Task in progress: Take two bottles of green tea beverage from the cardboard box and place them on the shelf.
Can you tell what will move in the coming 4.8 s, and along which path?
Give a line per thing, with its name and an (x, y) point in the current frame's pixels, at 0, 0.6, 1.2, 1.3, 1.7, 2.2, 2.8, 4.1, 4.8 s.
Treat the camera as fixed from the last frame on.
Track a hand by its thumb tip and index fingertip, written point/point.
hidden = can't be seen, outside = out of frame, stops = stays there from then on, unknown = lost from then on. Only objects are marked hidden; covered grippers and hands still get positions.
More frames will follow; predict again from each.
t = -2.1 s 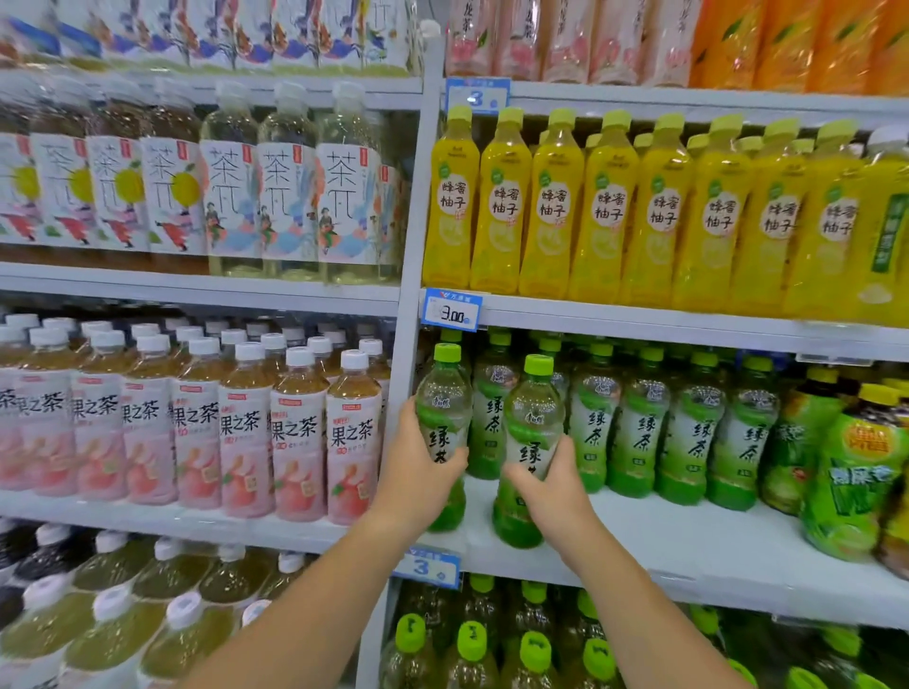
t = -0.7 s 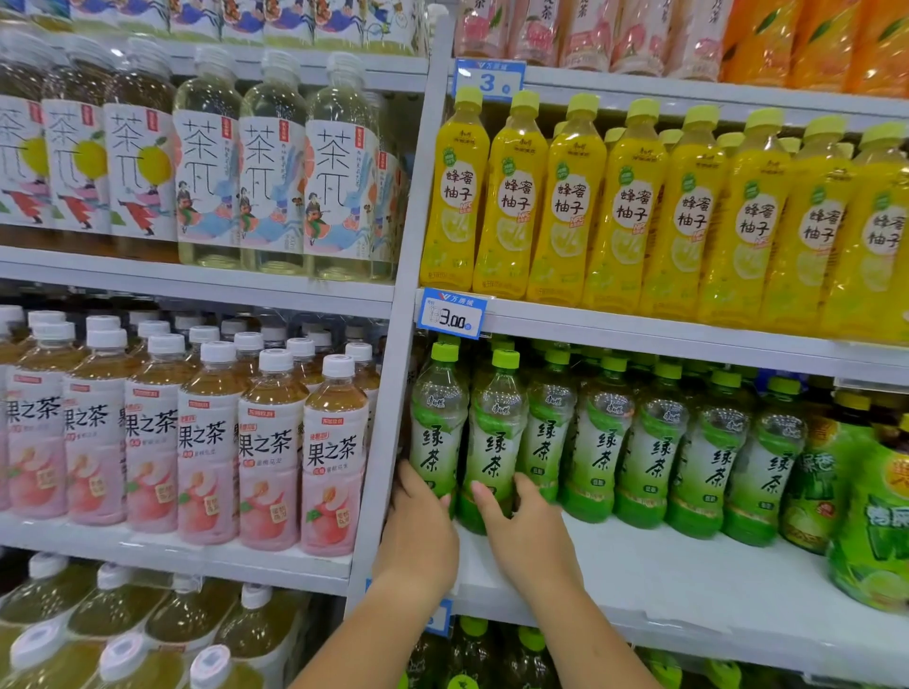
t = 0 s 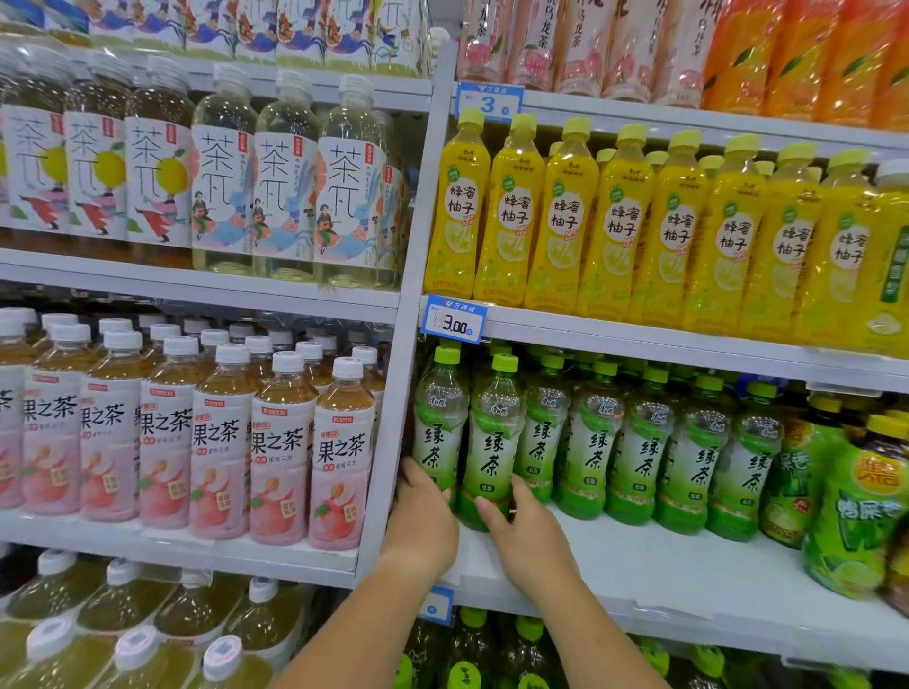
left hand: (445, 487)/(406, 457) (445, 504)/(428, 487) (452, 496)/(443, 488) (450, 504)/(447, 500) (489, 537)/(473, 555) (821, 555)/(726, 579) unknown
right hand: (480, 492)/(506, 468) (495, 491)/(502, 491) (511, 525)/(509, 518) (522, 536)/(516, 529) (564, 573)/(560, 566) outside unknown

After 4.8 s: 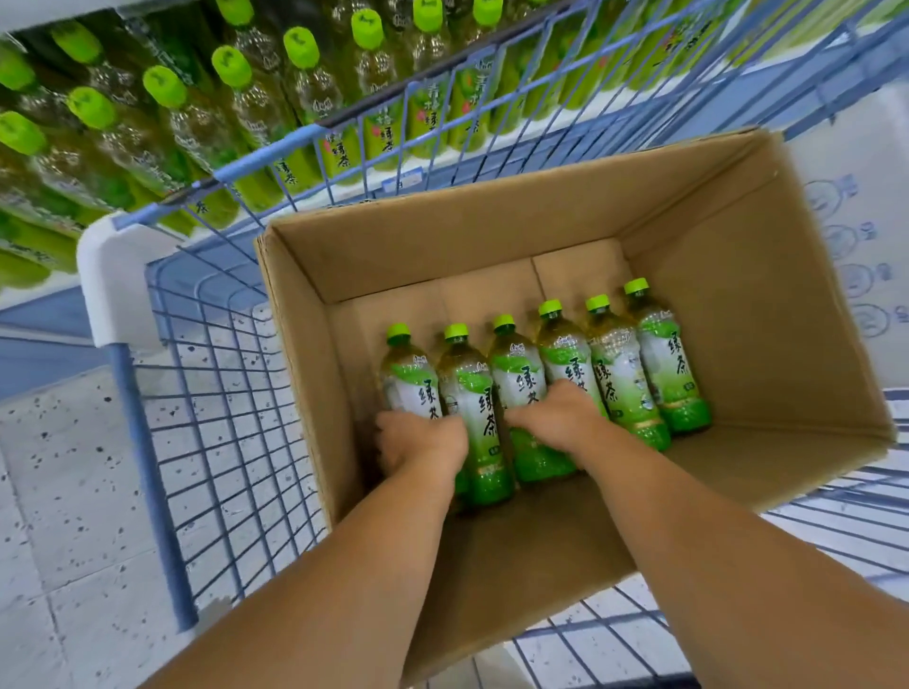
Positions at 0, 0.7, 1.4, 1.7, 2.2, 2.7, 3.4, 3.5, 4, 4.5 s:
green tea bottle: (419, 412) (477, 390) outside outside outside outside outside outside outside outside
green tea bottle: (525, 401) (583, 386) (415, 74) outside outside outside outside outside outside outside
left hand: (460, 416)/(413, 421) (523, 395)/(485, 377) outside outside outside outside outside outside outside outside
right hand: (507, 416)/(530, 417) (541, 413)/(562, 374) (335, 186)/(391, 76) outside outside outside outside outside outside outside

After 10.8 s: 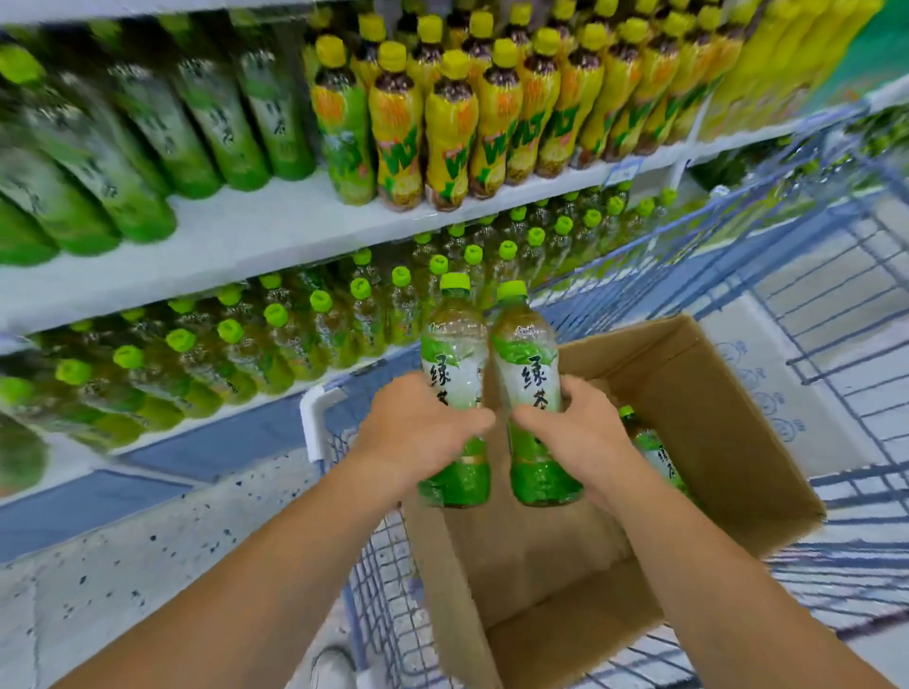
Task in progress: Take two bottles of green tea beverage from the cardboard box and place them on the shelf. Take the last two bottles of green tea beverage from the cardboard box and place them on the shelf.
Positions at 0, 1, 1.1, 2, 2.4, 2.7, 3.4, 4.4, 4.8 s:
green tea bottle: (454, 391) (148, 152) (142, 146) (169, 155) (166, 145) (162, 139) (163, 137) (166, 149) (166, 149)
green tea bottle: (531, 393) (230, 147) (221, 138) (241, 146) (233, 137) (230, 131) (230, 128) (223, 134) (223, 134)
left hand: (480, 414)/(449, 417) (198, 190)/(158, 180) (192, 184)/(157, 170) (211, 222)/(177, 206) (208, 213)/(170, 205) (212, 209)/(169, 201) (206, 209)/(173, 206) (191, 217)/(192, 222) (192, 242)/(211, 262)
right hand: (511, 411)/(521, 398) (226, 193)/(236, 168) (219, 186)/(231, 161) (251, 218)/(256, 183) (245, 209)/(250, 175) (241, 205)/(247, 174) (233, 195)/(255, 172) (246, 198)/(272, 195) (259, 248)/(280, 251)

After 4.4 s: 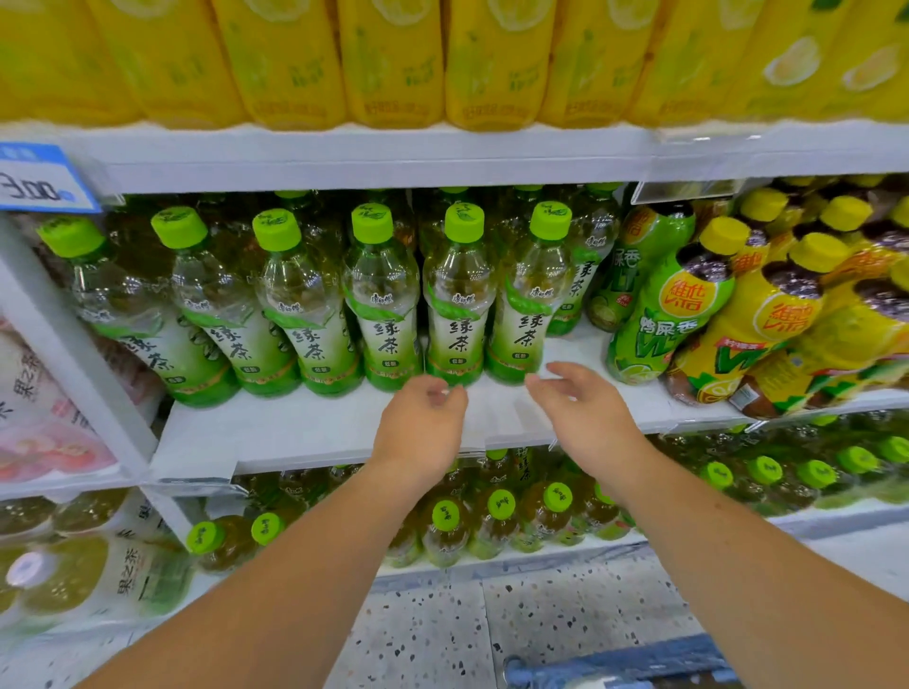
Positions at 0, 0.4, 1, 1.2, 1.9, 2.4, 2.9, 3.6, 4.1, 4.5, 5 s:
left hand: (459, 386)/(445, 381) (495, 461)/(491, 472) outside unknown
right hand: (530, 375)/(543, 364) (582, 489)/(579, 471) outside outside outside outside outside outside unknown

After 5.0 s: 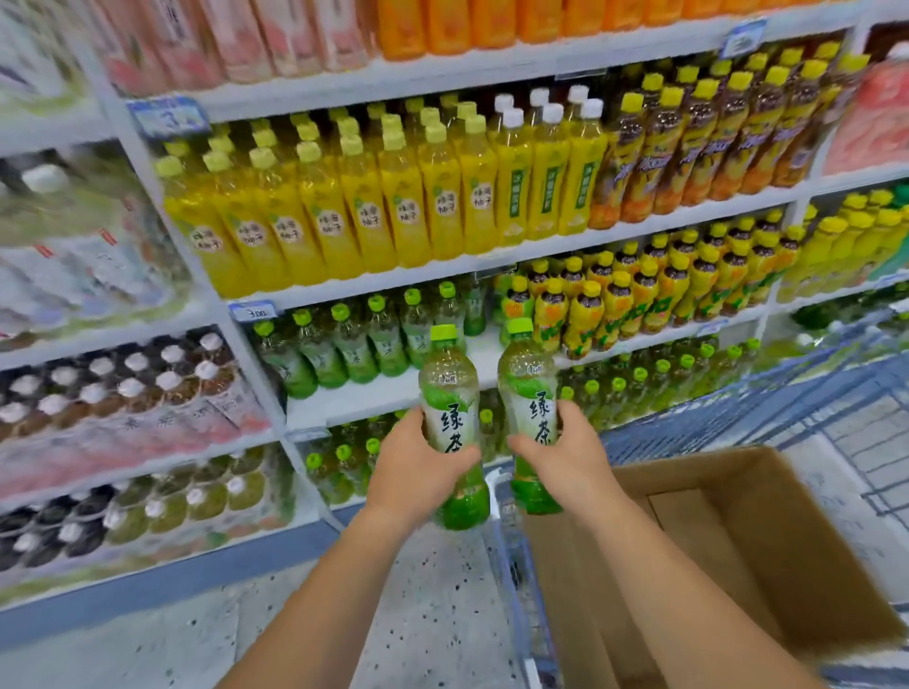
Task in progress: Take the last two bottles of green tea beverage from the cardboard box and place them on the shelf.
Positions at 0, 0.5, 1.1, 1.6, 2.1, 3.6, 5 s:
green tea bottle: (453, 426) (382, 366) (417, 355) (425, 351) (424, 349) (349, 376) (290, 381)
green tea bottle: (530, 415) (455, 359) (477, 345) (478, 339) (482, 327) (472, 333) (472, 333)
left hand: (474, 445)/(453, 422) (399, 387)/(383, 370) (430, 372)/(420, 364) (440, 373)/(426, 360) (440, 377)/(425, 368) (368, 404)/(358, 404) (309, 409)/(295, 404)
right hand: (509, 433)/(527, 413) (440, 374)/(462, 363) (461, 353)/(484, 345) (462, 356)/(484, 349) (473, 353)/(489, 347) (349, 396)/(351, 374) (296, 402)/(302, 393)

